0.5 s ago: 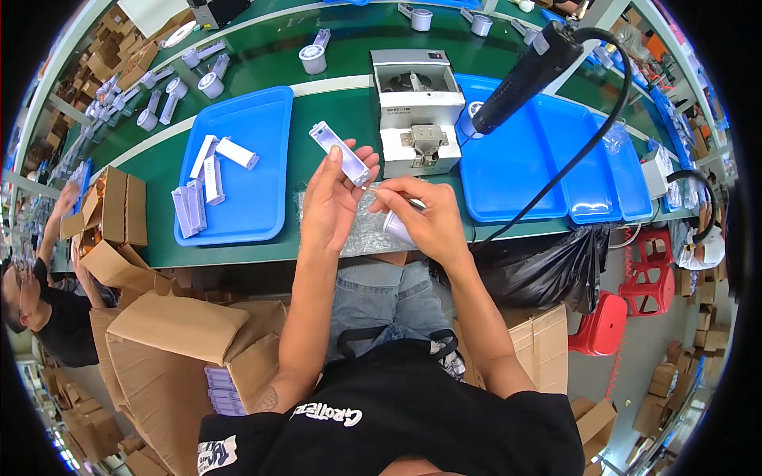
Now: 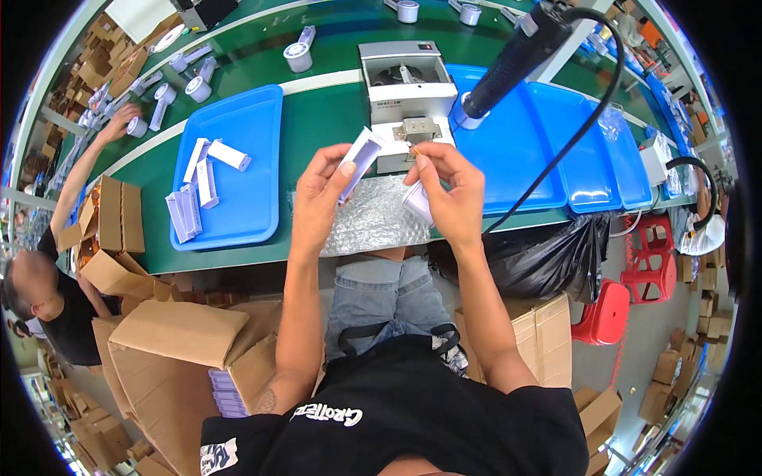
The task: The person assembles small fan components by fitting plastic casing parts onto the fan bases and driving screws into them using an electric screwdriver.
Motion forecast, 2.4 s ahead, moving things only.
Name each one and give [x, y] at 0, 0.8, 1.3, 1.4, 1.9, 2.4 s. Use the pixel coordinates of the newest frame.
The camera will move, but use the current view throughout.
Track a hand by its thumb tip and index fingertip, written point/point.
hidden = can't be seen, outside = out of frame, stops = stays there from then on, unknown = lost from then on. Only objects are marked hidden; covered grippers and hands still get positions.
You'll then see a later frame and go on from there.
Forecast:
lavender fan handle casing: [360, 164] [369, 172] [425, 167] [420, 163] [429, 173] [417, 183]
round lavender fan base: [419, 203] [386, 210] [398, 209] [389, 206] [388, 211] [392, 214]
left hand: [351, 162]/[354, 145] [374, 181]/[370, 151] [409, 230]/[396, 180] [404, 227]/[395, 177] [402, 213]/[398, 191] [405, 223]/[388, 178]
right hand: [417, 160]/[409, 157] [378, 196]/[378, 164] [421, 178]/[416, 175] [418, 175]/[413, 167] [440, 167]/[422, 149] [405, 201]/[423, 163]

